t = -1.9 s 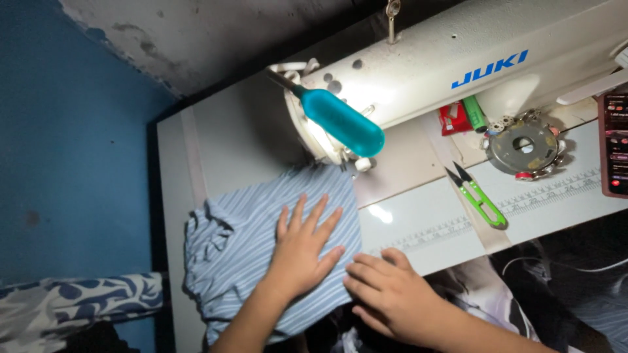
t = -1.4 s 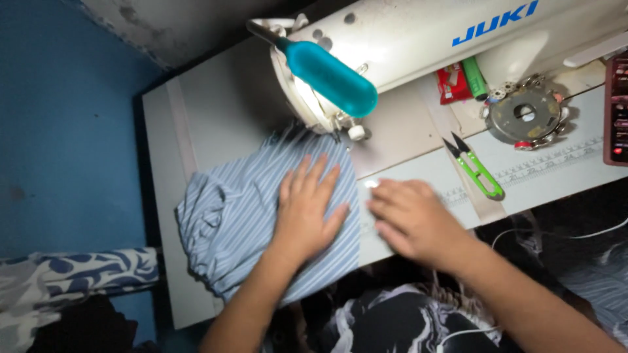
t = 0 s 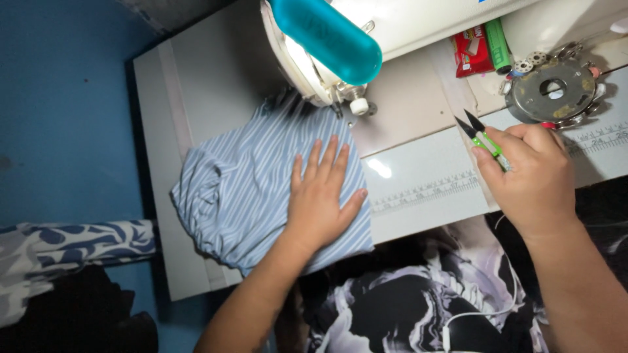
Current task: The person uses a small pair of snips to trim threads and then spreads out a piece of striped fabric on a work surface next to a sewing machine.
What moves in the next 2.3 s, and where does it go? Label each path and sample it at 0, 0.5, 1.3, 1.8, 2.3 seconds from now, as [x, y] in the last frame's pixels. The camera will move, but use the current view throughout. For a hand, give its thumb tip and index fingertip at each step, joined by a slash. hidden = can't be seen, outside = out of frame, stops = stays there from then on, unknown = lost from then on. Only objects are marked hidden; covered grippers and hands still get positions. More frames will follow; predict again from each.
green thread snips: [486, 143] [487, 140] [350, 135] outside hidden
blue striped fabric piece: [273, 191] [252, 194] [265, 191] [433, 254] hidden
left hand: [364, 193]/[347, 148] [342, 190]/[325, 142] [338, 198]/[316, 154] outside/[507, 289] [436, 246]/[448, 187]
right hand: [482, 146]/[488, 129] [501, 140]/[495, 138] [353, 145]/[361, 142] outside/[617, 318] unknown

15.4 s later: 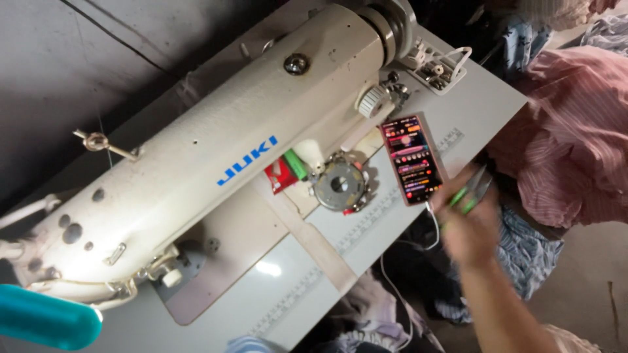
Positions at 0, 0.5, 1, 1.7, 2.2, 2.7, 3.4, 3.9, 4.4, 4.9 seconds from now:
green thread snips: [469, 192] [357, 255] [243, 318] outside [233, 340] [229, 338] [228, 337] [238, 348] [217, 327] [214, 324]
blue striped fabric piece: hidden hidden outside [153, 350] [163, 308] [159, 307] [155, 307] [138, 315] [129, 316] [132, 315]
right hand: [423, 207]/[441, 184] outside [255, 329]/[224, 309] outside [240, 349]/[207, 312] [236, 346]/[206, 309] [234, 344]/[204, 307] outside/[211, 318] outside/[184, 295] outside/[186, 298]

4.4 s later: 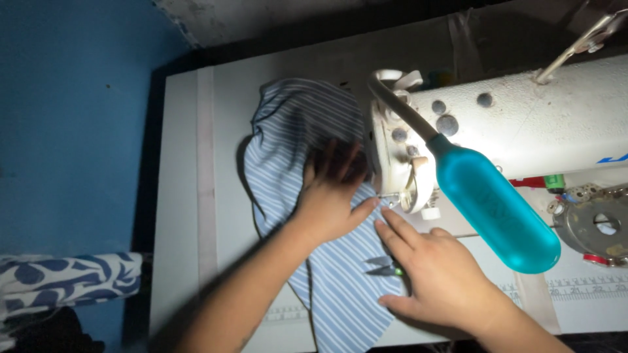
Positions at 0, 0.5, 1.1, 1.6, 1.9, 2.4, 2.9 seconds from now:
green thread snips: [392, 269] [390, 265] [393, 286] [380, 340] outside [369, 351] [372, 345]
blue striped fabric piece: [319, 206] [320, 206] [318, 206] [319, 210] [329, 231] [317, 243] [310, 240]
left hand: [376, 203]/[366, 164] [377, 203]/[371, 162] [371, 188]/[366, 148] [283, 243]/[247, 213] [271, 236]/[272, 224] [225, 250]/[196, 219] outside
right hand: [381, 304]/[378, 221] [380, 305]/[378, 225] [389, 295]/[376, 244] [387, 340]/[364, 300] outside/[363, 317] outside/[354, 309] [372, 338]/[365, 319]

